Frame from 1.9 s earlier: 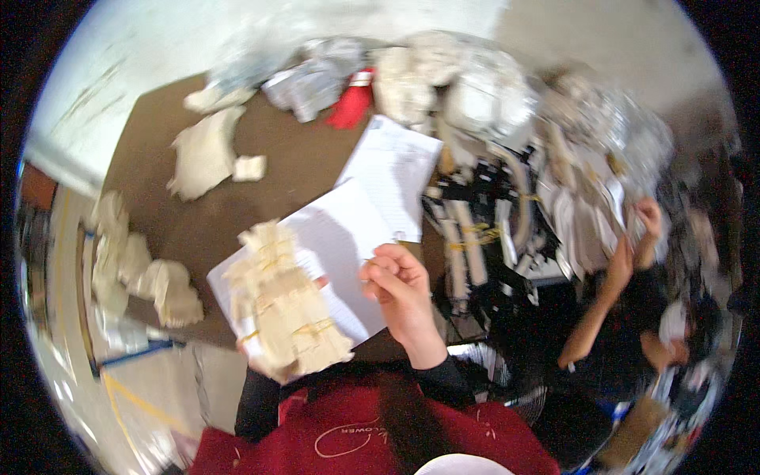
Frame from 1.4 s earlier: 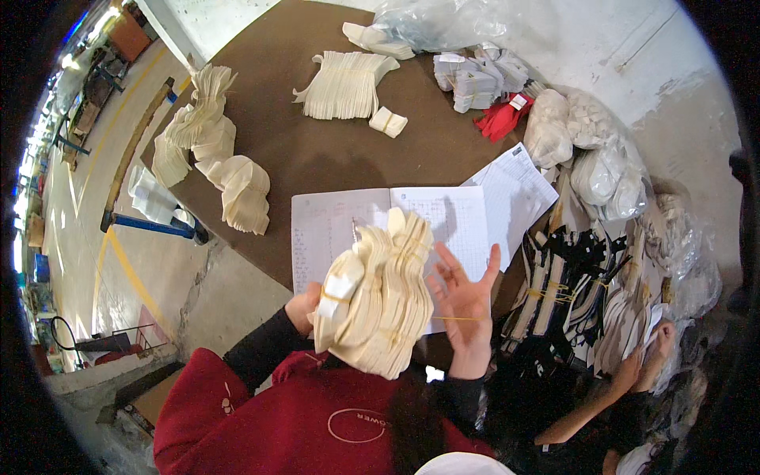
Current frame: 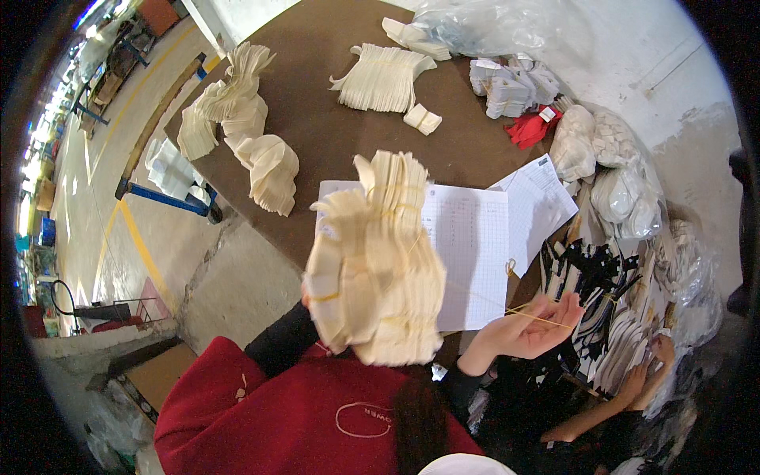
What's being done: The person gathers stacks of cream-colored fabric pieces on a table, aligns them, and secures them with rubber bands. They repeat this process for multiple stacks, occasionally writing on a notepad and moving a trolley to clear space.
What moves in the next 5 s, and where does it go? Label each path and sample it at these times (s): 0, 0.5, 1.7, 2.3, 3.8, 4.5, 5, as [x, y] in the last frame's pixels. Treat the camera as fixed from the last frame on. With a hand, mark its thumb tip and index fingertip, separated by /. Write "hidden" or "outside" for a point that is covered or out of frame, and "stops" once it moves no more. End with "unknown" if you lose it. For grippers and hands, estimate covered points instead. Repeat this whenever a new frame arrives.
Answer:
banded bundle of cream fabric pieces: [378, 264] [399, 345] [438, 281] [440, 247] [441, 242] [392, 197] [496, 149]
yellow rubber band: [522, 315] [470, 331] [425, 295] [417, 240] [432, 278] [382, 203] [508, 142]
left hand: [344, 289]/[385, 259] [339, 359]/[402, 346] [427, 312]/[429, 243] [430, 279]/[415, 205] [415, 283]/[423, 221] [355, 228]/[368, 194] [481, 172]/[467, 152]
right hand: [559, 306]/[581, 288] [485, 306]/[440, 246] [488, 301]/[478, 311] [450, 285]/[474, 239] [498, 283]/[520, 248] [478, 255]/[490, 240] [479, 257]/[489, 244]

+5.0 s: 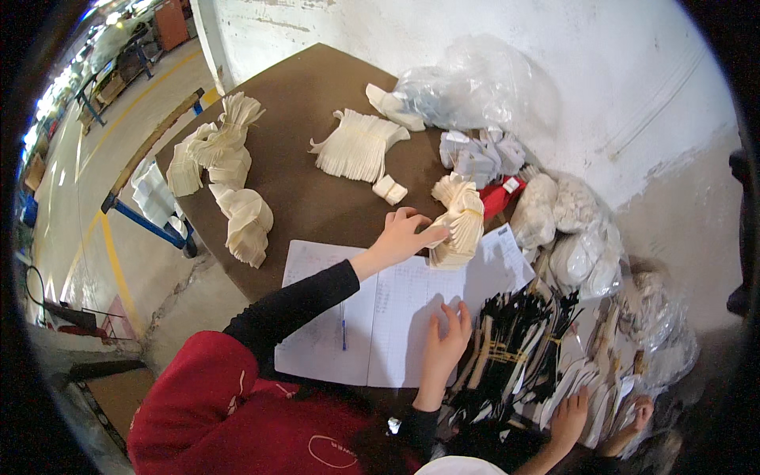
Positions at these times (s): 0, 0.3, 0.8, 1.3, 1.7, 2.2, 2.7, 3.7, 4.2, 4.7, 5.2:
stack of rounded cream fabric pieces: [245, 223] [245, 223] [245, 223] [268, 223] [409, 263] [416, 252] [411, 261] [424, 258] [302, 243] stops
stack of narrow cream fabric pieces: [226, 128] [226, 128] [226, 128] [226, 128] [226, 128] [226, 128] [226, 128] [226, 128] [226, 128] [214, 125] [273, 216]
left hand: [442, 242]/[431, 222] [416, 220]/[407, 194] [323, 205]/[309, 177] [269, 238]/[250, 205] [386, 307]/[383, 240] [384, 229]/[422, 239] [403, 296]/[411, 246] [400, 297]/[405, 225] [306, 254]/[306, 207] [209, 147]/[197, 133] [252, 251]/[250, 238]
right hand: [436, 321]/[446, 309] [428, 322]/[435, 310] [397, 333]/[404, 313] [399, 330]/[403, 310] [412, 302]/[437, 268] [402, 307]/[415, 295] [392, 311]/[440, 271] [431, 295]/[443, 278] [411, 290]/[413, 278] [410, 287]/[409, 277] [404, 290]/[403, 280]

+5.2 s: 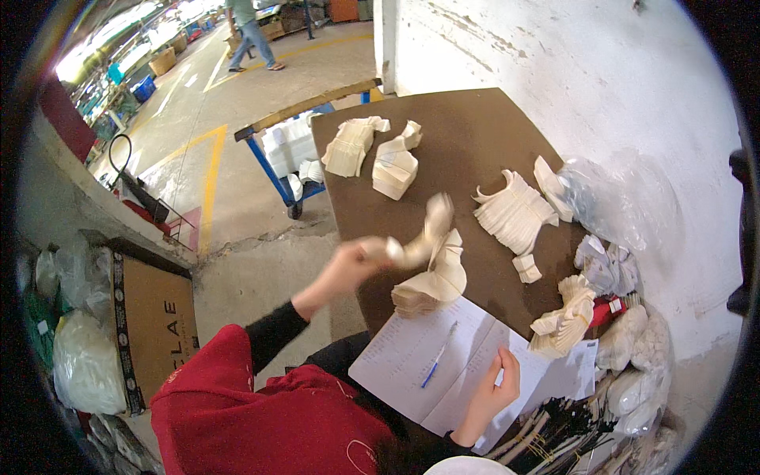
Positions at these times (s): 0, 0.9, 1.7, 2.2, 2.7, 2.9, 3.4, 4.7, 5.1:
stack of narrow cream fabric pieces: [422, 241] [431, 254] [384, 261] [384, 261] [384, 261] [384, 261] [384, 261] hidden hidden
stack of cream fabric pieces: [395, 165] [395, 165] [413, 173] [448, 287] [436, 244] [437, 254] [442, 249] stops
stack of cream fabric pieces: [350, 146] [350, 146] [350, 146] [350, 146] [350, 146] [350, 146] [357, 139] [444, 249] [433, 239]
left hand: [387, 262]/[389, 248] [425, 308]/[424, 264] [404, 184]/[404, 156] [433, 331]/[452, 289] [429, 298]/[438, 242] [430, 294]/[437, 242] [359, 147]/[343, 128] [416, 239]/[416, 218] [398, 231]/[402, 190]
right hand: [499, 359]/[501, 350] [479, 358]/[482, 348] [480, 353]/[483, 344] [483, 355]/[486, 345] [482, 354]/[484, 345] [481, 354]/[483, 345] [481, 353]/[484, 344] [488, 358]/[492, 349] [503, 414]/[514, 401]

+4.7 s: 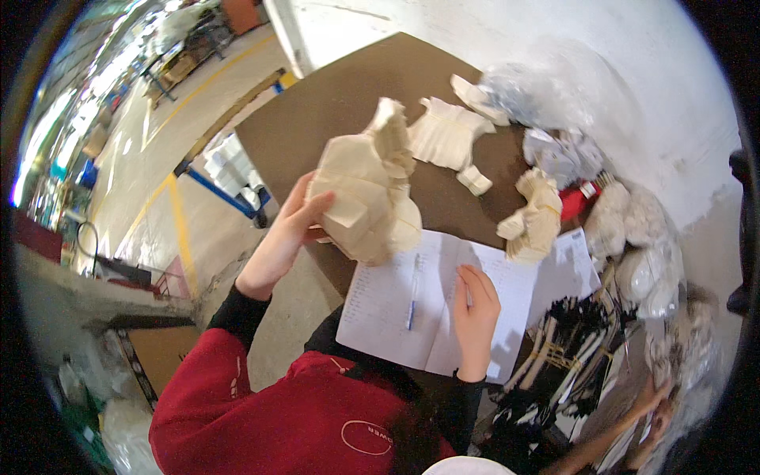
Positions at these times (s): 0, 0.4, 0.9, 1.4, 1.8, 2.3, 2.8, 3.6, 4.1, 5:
yellow rubber band: hidden hidden hidden [517, 334] [466, 339] [433, 319] [390, 305] [447, 314] [444, 327] [357, 81]
left hand: [322, 191]/[324, 174] [305, 191]/[302, 156] [260, 167]/[269, 147] [263, 304]/[282, 274] [455, 338]/[461, 334] [436, 336]/[460, 295] [385, 335]/[403, 322] [442, 327]/[454, 300] [435, 324]/[444, 318] [289, 84]/[292, 81]
right hand: [460, 280]/[461, 270] [505, 331]/[511, 315] [501, 352]/[520, 337] [501, 347]/[511, 336] [467, 344]/[473, 336] [505, 337]/[508, 326] [519, 339]/[523, 336] [461, 329]/[462, 326] [438, 330]/[437, 323] [453, 153]/[477, 123]

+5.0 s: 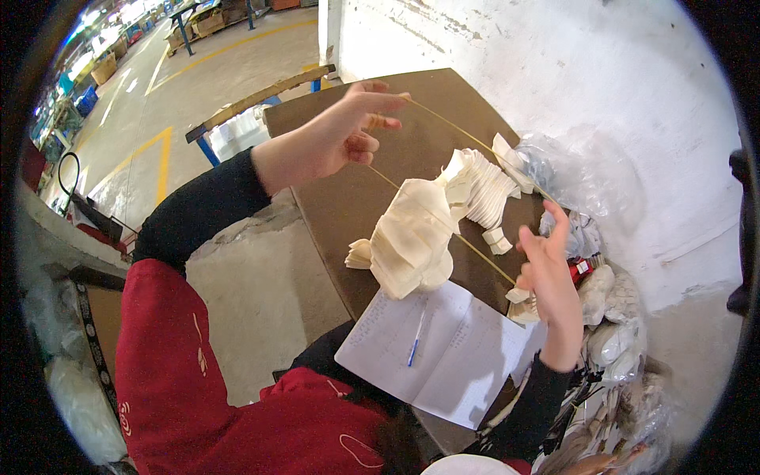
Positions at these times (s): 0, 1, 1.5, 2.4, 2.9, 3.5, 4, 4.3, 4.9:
stack of narrow cream fabric pieces: [360, 253] [360, 253] [415, 236] [402, 282] [378, 287] [360, 312] [367, 304] [368, 258] [375, 261]
stack of cream fabric pieces: hidden hidden hidden [441, 289] [429, 290] [412, 309] [410, 305] [418, 269] [419, 270]
stack of cream fabric pieces: [413, 235] [429, 264] [405, 328] [423, 372] [417, 379] [418, 391] [420, 391] [406, 353] [392, 357]
yellow rubber band: [463, 133] [452, 211] [447, 238] [438, 258] [432, 245] [411, 275] [392, 300] [381, 314] [350, 310]
left hand: [401, 105]/[390, 97] [390, 237]/[407, 231] [404, 225]/[403, 217] [403, 237]/[417, 243] [414, 254]/[415, 257] [376, 276]/[383, 276] [377, 325]/[373, 272] [386, 291]/[353, 237] [344, 273]/[350, 295]
right hand: [521, 232]/[540, 207] [453, 245]/[444, 241] [455, 237]/[473, 224] [444, 266]/[449, 250] [442, 269]/[440, 247] [427, 308]/[413, 294] [427, 344]/[423, 325] [435, 326]/[428, 308] [427, 329]/[427, 309]

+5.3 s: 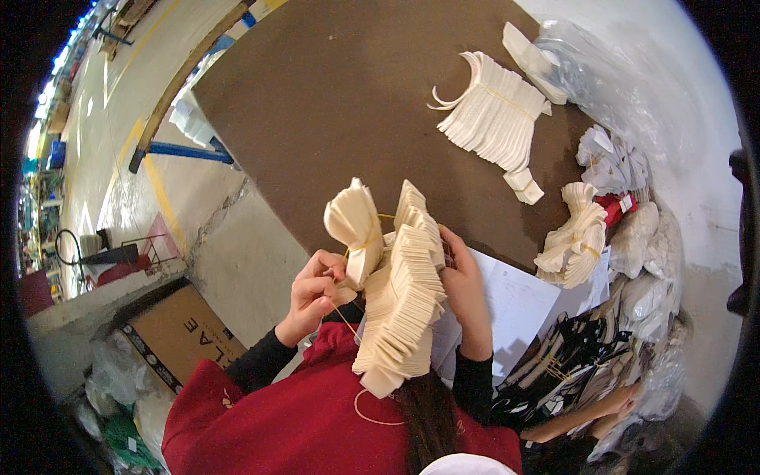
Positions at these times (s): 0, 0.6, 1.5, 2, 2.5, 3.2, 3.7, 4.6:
stack of rounded cream fabric pieces: hidden hidden hidden hidden [446, 256] [417, 237] stops
stack of narrow cream fabric pieces: [357, 235] [351, 236] [356, 193] [365, 196] hidden hidden hidden hidden
stack of cream fabric pieces: [416, 252] [413, 259] [409, 195] [422, 188] hidden hidden hidden hidden
stack of cream fabric pieces: [395, 327] [396, 333] [435, 238] [463, 226] [365, 242] [337, 245] [341, 237] [337, 234]
yellow rubber band: [344, 318] [352, 324] [383, 188] [410, 187] [375, 186] [329, 186] [328, 190] [360, 223]
left hand: [330, 305]/[332, 305] [361, 360]/[352, 311] [393, 250]/[378, 211] [410, 249]/[386, 211] [325, 223]/[351, 192] [334, 238]/[331, 190] [345, 230]/[326, 202] [326, 230]/[298, 243]
right hand: [440, 271]/[436, 230] [420, 350]/[436, 292] [411, 312]/[517, 243] [446, 285]/[518, 244] [340, 304]/[385, 286] [441, 231]/[454, 212] [422, 252]/[453, 208] [439, 219]/[452, 226]

